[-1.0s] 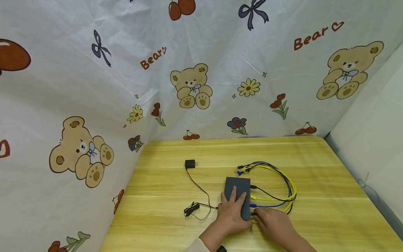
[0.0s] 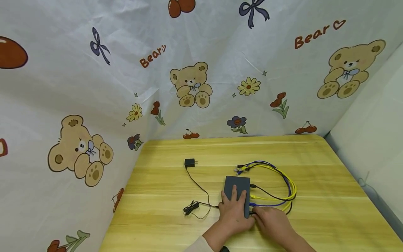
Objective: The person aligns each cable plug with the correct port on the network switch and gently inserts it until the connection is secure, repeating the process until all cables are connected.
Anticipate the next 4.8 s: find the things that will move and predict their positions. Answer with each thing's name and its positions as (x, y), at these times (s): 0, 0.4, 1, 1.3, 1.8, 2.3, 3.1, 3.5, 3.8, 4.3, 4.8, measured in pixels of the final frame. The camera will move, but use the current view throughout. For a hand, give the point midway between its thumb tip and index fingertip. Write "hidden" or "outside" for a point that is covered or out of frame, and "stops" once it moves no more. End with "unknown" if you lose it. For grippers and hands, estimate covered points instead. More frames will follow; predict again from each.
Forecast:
right hand: (256, 218) (261, 219) (262, 226) (261, 227) (263, 233) (262, 222) (260, 226) (259, 225) stops

